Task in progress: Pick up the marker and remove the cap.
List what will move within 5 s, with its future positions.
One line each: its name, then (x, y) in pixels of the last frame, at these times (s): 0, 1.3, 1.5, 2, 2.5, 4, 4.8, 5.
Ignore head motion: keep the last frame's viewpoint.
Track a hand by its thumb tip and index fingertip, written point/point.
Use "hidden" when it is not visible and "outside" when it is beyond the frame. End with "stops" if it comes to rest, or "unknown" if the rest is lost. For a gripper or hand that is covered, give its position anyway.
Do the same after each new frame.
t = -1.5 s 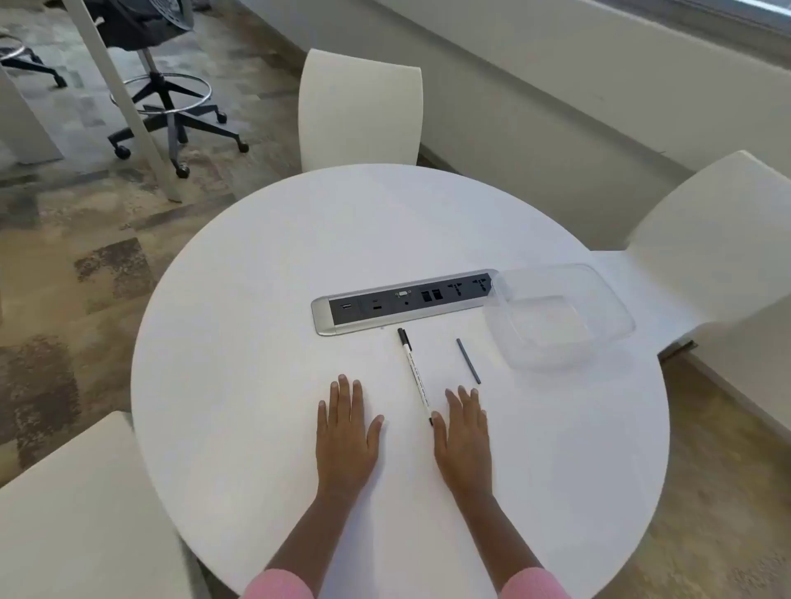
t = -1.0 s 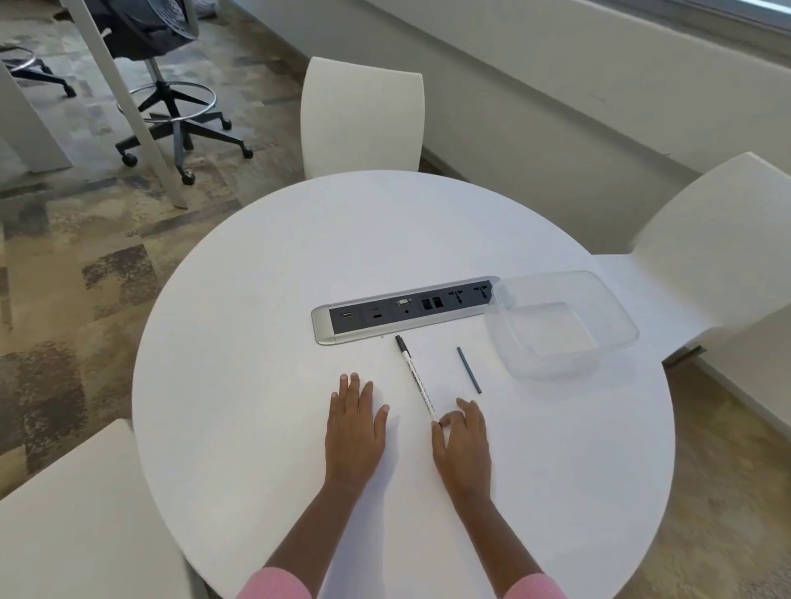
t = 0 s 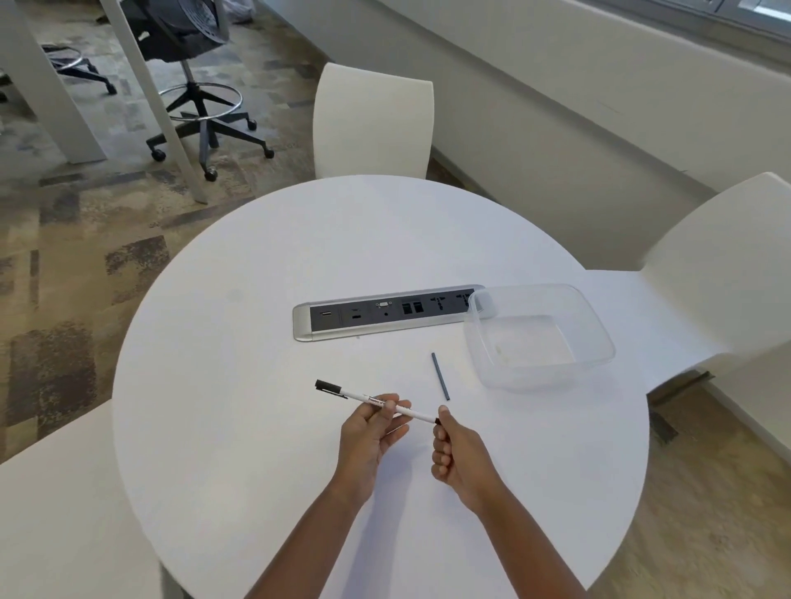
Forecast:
white marker with black cap: (377, 403) (373, 394) (376, 386) (363, 385) (365, 382) (371, 388) (372, 393) (377, 394)
left hand: (391, 404)/(399, 398) (410, 401)/(418, 390) (390, 385)/(402, 374) (388, 385)/(388, 382) (385, 378)/(388, 376) (392, 386)/(395, 383) (394, 389)/(395, 388) (399, 390)/(402, 391)
right hand: (439, 407)/(442, 438) (432, 418)/(426, 439) (428, 425)/(425, 448) (429, 411)/(426, 424) (437, 382)/(423, 429) (448, 386)/(447, 436) (434, 403)/(441, 434) (441, 409)/(453, 423)

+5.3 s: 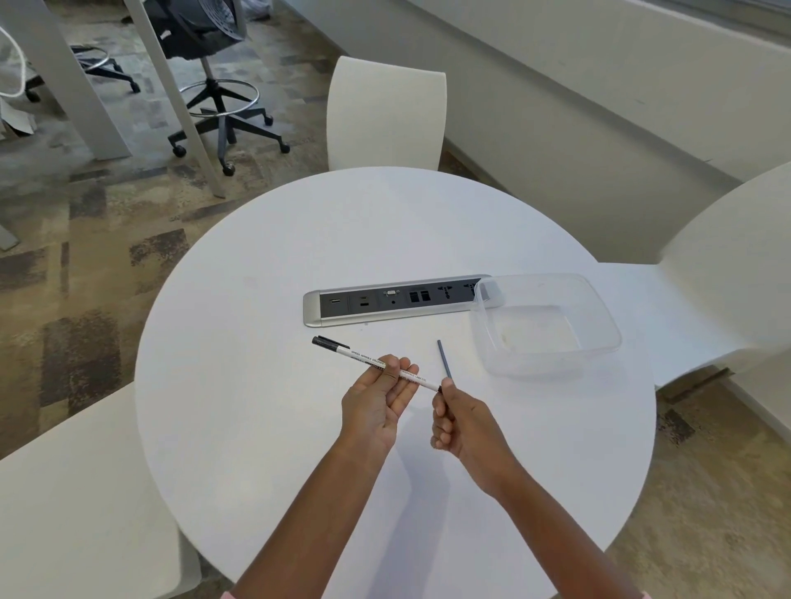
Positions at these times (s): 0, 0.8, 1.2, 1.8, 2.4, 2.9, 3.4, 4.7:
left hand: (400, 362)/(401, 361) (375, 351)/(380, 349) (374, 345)/(378, 347) (368, 341)/(374, 343) (367, 346)/(373, 349) stops
right hand: (442, 377)/(437, 414) (437, 376)/(441, 406) (438, 383)/(439, 391) (434, 378)/(425, 395) (438, 390)/(443, 388) (447, 374)/(427, 391) (427, 396)/(424, 411) (429, 388)/(430, 419)

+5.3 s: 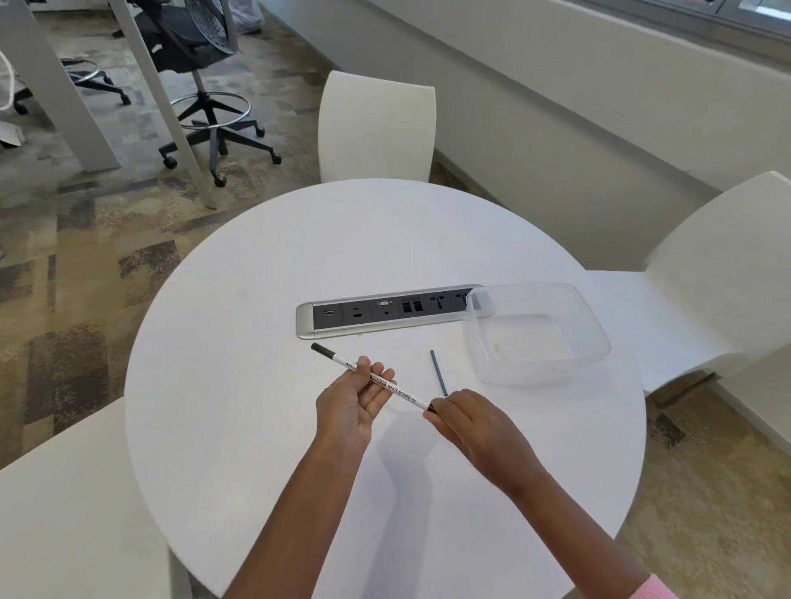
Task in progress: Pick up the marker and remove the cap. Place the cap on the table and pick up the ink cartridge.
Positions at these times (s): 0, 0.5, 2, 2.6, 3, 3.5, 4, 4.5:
white marker with black cap: (370, 377) (365, 346) (341, 379) (349, 389) (415, 398) (447, 390) (420, 393) (420, 406)
left hand: (372, 360)/(377, 364) (407, 372)/(416, 362) (377, 383)/(381, 386) (386, 393)/(388, 397) (418, 422)/(431, 429) (360, 426)/(350, 408) (365, 438)/(352, 412) (358, 437)/(346, 412)
right hand: (431, 405)/(441, 415) (417, 388)/(411, 414) (458, 417)/(454, 414) (461, 423)/(458, 413) (418, 392)/(398, 420) (426, 399)/(420, 403) (407, 399)/(406, 409) (408, 408)/(406, 406)

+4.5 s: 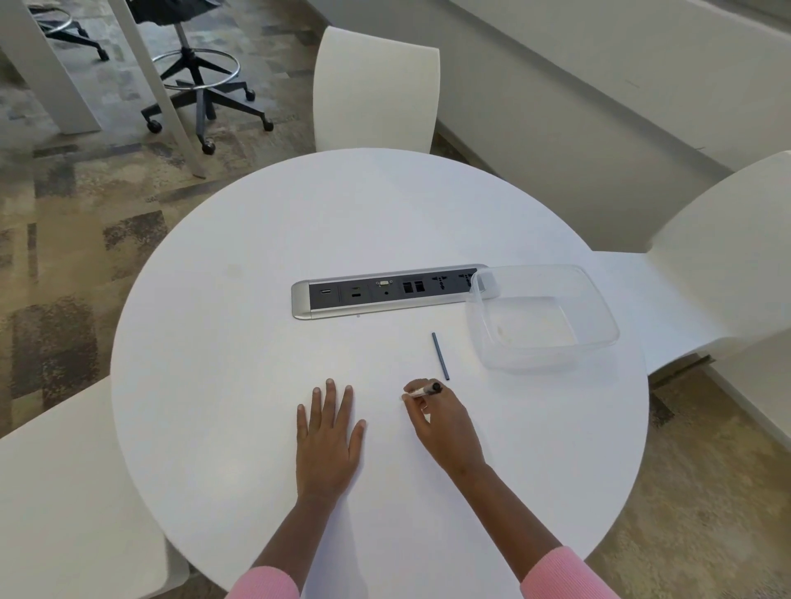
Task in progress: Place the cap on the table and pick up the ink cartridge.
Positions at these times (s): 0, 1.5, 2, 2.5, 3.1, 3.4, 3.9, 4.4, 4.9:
white marker with black cap: (423, 392) (450, 395) (441, 399) (449, 375) (442, 332) (429, 358) (418, 379) (418, 387) (418, 387)
right hand: (410, 393)/(407, 391) (431, 392)/(422, 389) (425, 409)/(416, 415) (421, 388)/(415, 393) (414, 347)/(410, 356) (419, 385)/(425, 392) (424, 397)/(429, 397) (420, 397)/(424, 390) (414, 432)/(400, 424)

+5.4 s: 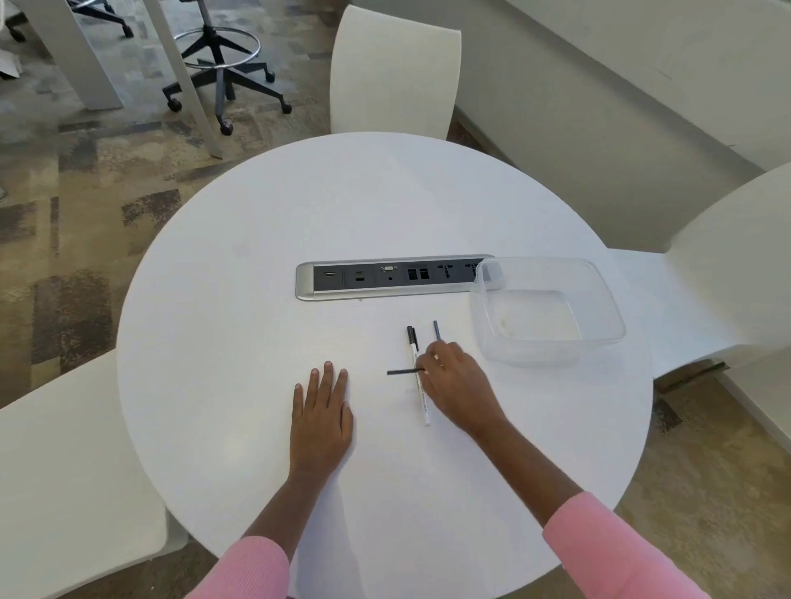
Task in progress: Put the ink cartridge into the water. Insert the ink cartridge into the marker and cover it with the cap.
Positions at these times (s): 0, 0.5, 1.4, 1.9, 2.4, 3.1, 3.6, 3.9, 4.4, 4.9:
white marker with black cap: (419, 377) (419, 377) (419, 377) (419, 377) (419, 377) (407, 371) (370, 356) (354, 359) (333, 360) (340, 352)
dark ink cartridge: (410, 371) (535, 303) (522, 326) stops
left hand: (344, 407)/(341, 385) (382, 386)/(366, 373) (402, 387)/(370, 367) (400, 388)/(372, 370) (380, 405)/(372, 374) (377, 400)/(369, 370) (376, 367)/(394, 366) (356, 358)/(368, 354) (349, 356)/(350, 352) (352, 346)/(355, 341)
right hand: (433, 378)/(429, 375) (552, 305)/(552, 303) (533, 313)/(531, 316) (510, 297)/(508, 300) (437, 375)/(433, 377) (414, 395)/(414, 383) (388, 381)/(385, 378) (418, 367)/(410, 362) (445, 340)/(445, 335) (442, 342)/(441, 330)

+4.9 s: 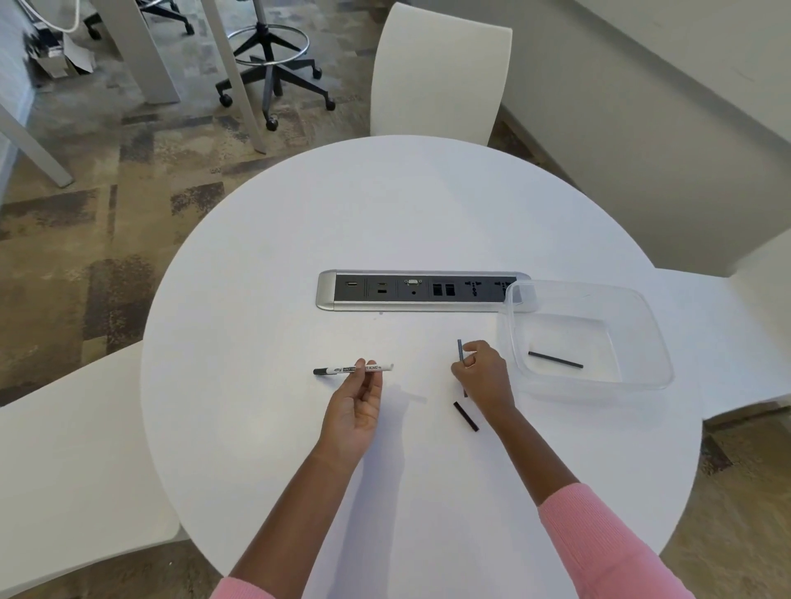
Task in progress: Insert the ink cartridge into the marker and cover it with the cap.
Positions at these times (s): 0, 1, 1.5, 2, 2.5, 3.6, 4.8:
white marker with black cap: (353, 369) (367, 369) (375, 380) (380, 384) (369, 406) (381, 412) (377, 415)
blue-gray ink cartridge: (462, 367) (426, 364) (422, 374) hidden hidden hidden hidden
left hand: (366, 365)/(369, 362) (375, 364)/(386, 359) (387, 374)/(394, 370) (388, 377)/(398, 374) (380, 399)/(382, 397) (395, 407)/(396, 407) (399, 410)/(399, 408)
right hand: (463, 367)/(463, 353) (430, 367)/(424, 356) (415, 379)/(408, 365) (432, 408)/(414, 383) (475, 432)/(480, 419) (478, 433)/(477, 425) (475, 431)/(468, 420)

